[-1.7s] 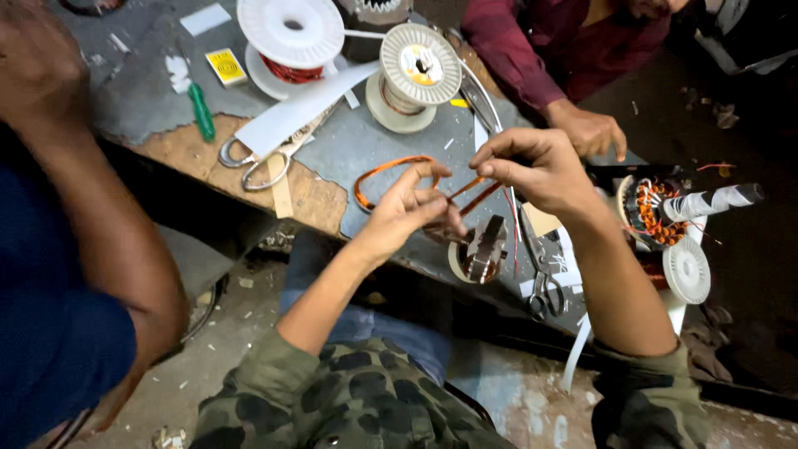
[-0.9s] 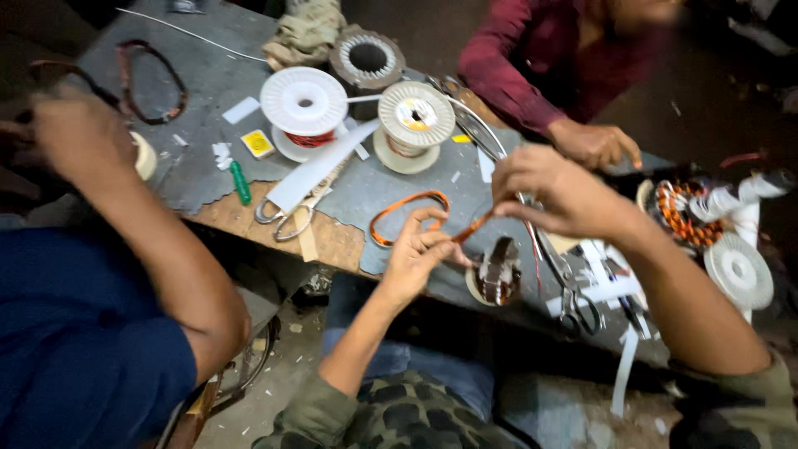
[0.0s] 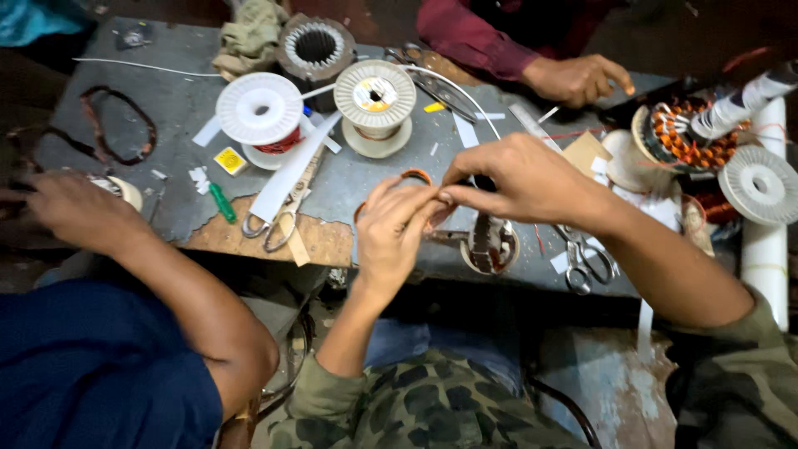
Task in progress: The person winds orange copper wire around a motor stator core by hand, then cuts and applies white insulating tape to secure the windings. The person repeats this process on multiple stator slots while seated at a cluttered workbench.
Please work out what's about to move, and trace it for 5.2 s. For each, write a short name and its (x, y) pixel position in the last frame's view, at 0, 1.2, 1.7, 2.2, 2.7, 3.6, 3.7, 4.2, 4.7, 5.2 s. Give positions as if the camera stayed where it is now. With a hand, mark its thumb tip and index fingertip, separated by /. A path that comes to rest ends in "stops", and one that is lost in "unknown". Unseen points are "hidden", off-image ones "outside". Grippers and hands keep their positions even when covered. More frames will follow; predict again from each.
orange copper wire coil: (439, 210) (424, 206) (446, 197) (486, 217) (484, 217) (489, 218) (487, 218) (496, 219) (502, 218) (506, 220)
left hand: (438, 202)/(437, 186) (460, 216)/(418, 176) (466, 233)/(458, 215) (475, 248)/(473, 230) (468, 246)/(462, 231) (461, 252)/(460, 238) (463, 253)/(461, 237) (468, 252)/(461, 238) (462, 257)/(463, 237) (470, 217)/(478, 182)
right hand: (449, 201)/(449, 188) (455, 196)/(453, 196) (465, 197)/(461, 199) (521, 211)/(517, 203) (509, 244)/(487, 224) (506, 245)/(500, 237) (507, 242)/(500, 234) (502, 254)/(500, 241) (512, 247)/(513, 236) (520, 252)/(520, 242)

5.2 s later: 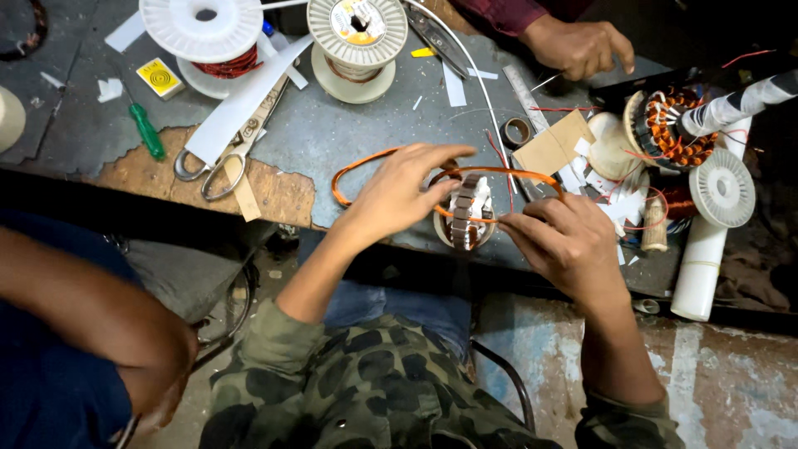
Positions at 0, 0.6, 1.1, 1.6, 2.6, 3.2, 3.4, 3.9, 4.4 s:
left hand: (458, 184)/(474, 145) (443, 187)/(456, 165) (441, 186)/(459, 167) (443, 186)/(449, 163) (463, 188)/(476, 153) (445, 185)/(457, 162) (449, 190)/(459, 167) (449, 182)/(459, 159) (436, 191)/(458, 158)
right hand: (504, 230)/(507, 219) (512, 223)/(514, 214) (510, 230)/(512, 221) (510, 230)/(514, 218) (519, 249)/(506, 225) (525, 248)/(512, 226) (521, 244)/(512, 224) (514, 243)/(508, 224) (513, 233)/(511, 216)

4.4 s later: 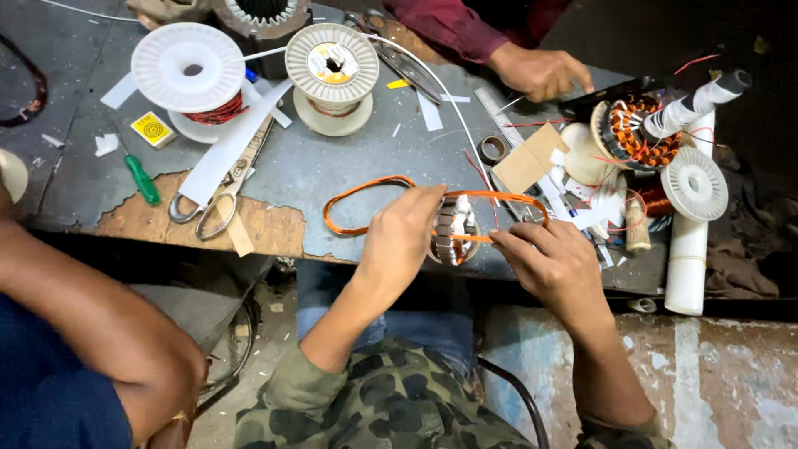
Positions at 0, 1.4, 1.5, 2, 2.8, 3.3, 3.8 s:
orange copper wire coil: (489, 217) (449, 221) (449, 221) (445, 223) (443, 230) (446, 238) hidden
left hand: (424, 218)/(442, 186) (425, 213)/(434, 198) (424, 213)/(433, 201) (429, 212)/(433, 209) (429, 210)/(432, 199) (430, 213)/(431, 204) (468, 232)/(454, 180)
right hand: (502, 250)/(498, 234) (457, 213)/(463, 201) (457, 213)/(465, 201) (456, 214)/(462, 206) (460, 214)/(466, 204) (461, 216)/(465, 207) (467, 222)/(470, 206)

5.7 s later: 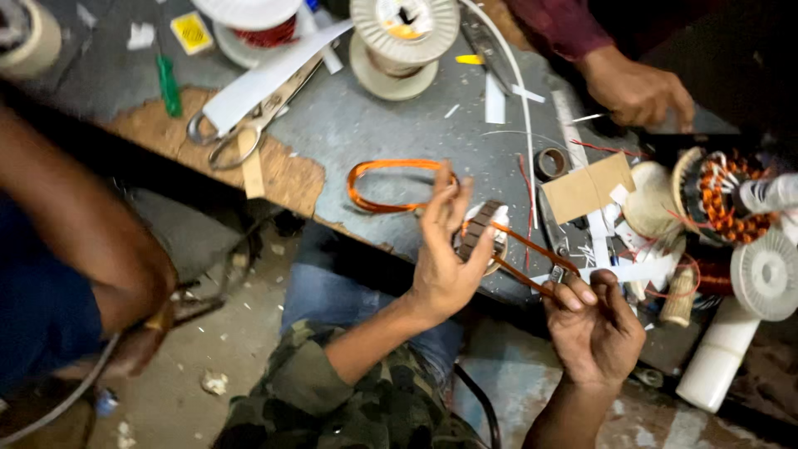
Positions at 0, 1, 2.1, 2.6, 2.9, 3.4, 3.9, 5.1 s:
orange copper wire coil: (529, 259) (535, 273) (544, 286) (553, 283) (551, 283) (531, 270) (494, 232) (479, 234)
small stator core with white slot insulation: (484, 233) (499, 263) (509, 275) (510, 277) (505, 271) (492, 266) (476, 247) (473, 241)
left hand: (488, 232)/(454, 191) (498, 277)/(524, 230) (509, 275)/(531, 248) (508, 274)/(532, 249) (506, 272)/(531, 245) (517, 297)/(558, 222) (478, 239)/(470, 215) (453, 255)/(460, 247)
right hand: (620, 288)/(607, 283) (632, 293)/(617, 289) (585, 322)/(609, 292) (580, 326)/(543, 281) (538, 294)/(548, 261) (507, 274)/(504, 265) (482, 253)/(490, 246) (481, 251)/(487, 246)

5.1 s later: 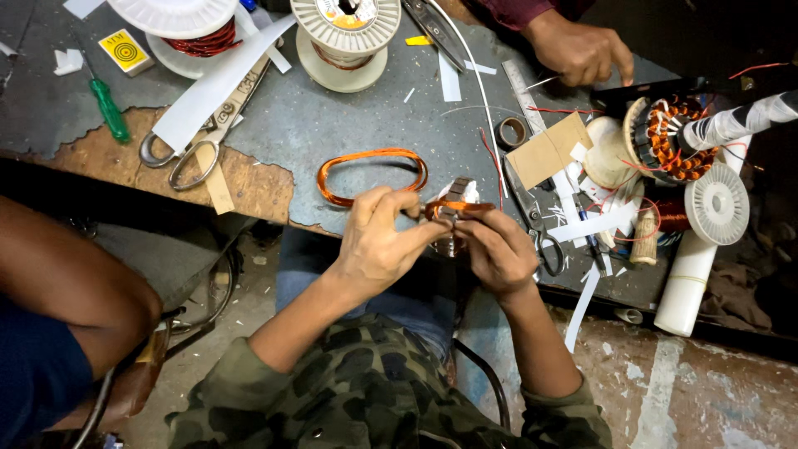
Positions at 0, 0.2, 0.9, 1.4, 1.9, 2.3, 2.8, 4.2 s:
orange copper wire coil: (456, 208) (453, 205) (449, 195) (438, 194) (430, 189) (430, 180) (440, 175) (457, 189)
left hand: (434, 235)/(439, 225) (437, 234)/(442, 222) (432, 232)/(437, 217) (422, 229)/(430, 216) (417, 219)/(424, 206) (415, 214)/(426, 201) (419, 195)/(404, 169) (445, 181)/(448, 171)
right hand: (461, 224)/(466, 220) (462, 221)/(465, 216) (459, 226)/(461, 216) (464, 231)/(458, 222) (471, 228)/(457, 222) (474, 221)/(459, 215) (479, 224)/(460, 211) (477, 192)/(481, 182)

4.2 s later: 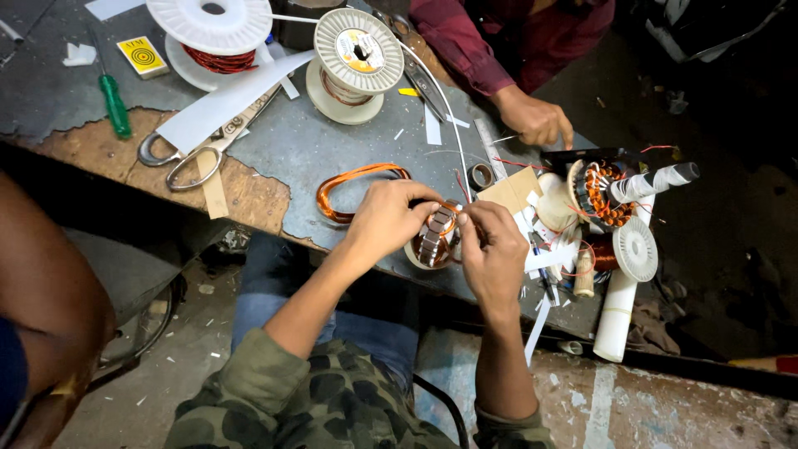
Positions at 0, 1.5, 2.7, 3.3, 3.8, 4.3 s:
orange copper wire coil: (446, 215) (443, 219) (452, 224) (447, 230) (451, 249) (460, 258)
small stator core with white slot insulation: (435, 234) (437, 236) (438, 236) (439, 237) (454, 239) (460, 248)
left hand: (436, 206)/(439, 199) (433, 207)/(434, 200) (436, 206)/(436, 197) (433, 214)/(435, 205) (455, 217)/(469, 177) (458, 231)/(478, 207)
right hand: (464, 217)/(467, 210) (462, 218)/(466, 211) (459, 220)/(465, 209) (460, 222)/(464, 218) (465, 223)/(469, 218) (481, 237)/(466, 223)

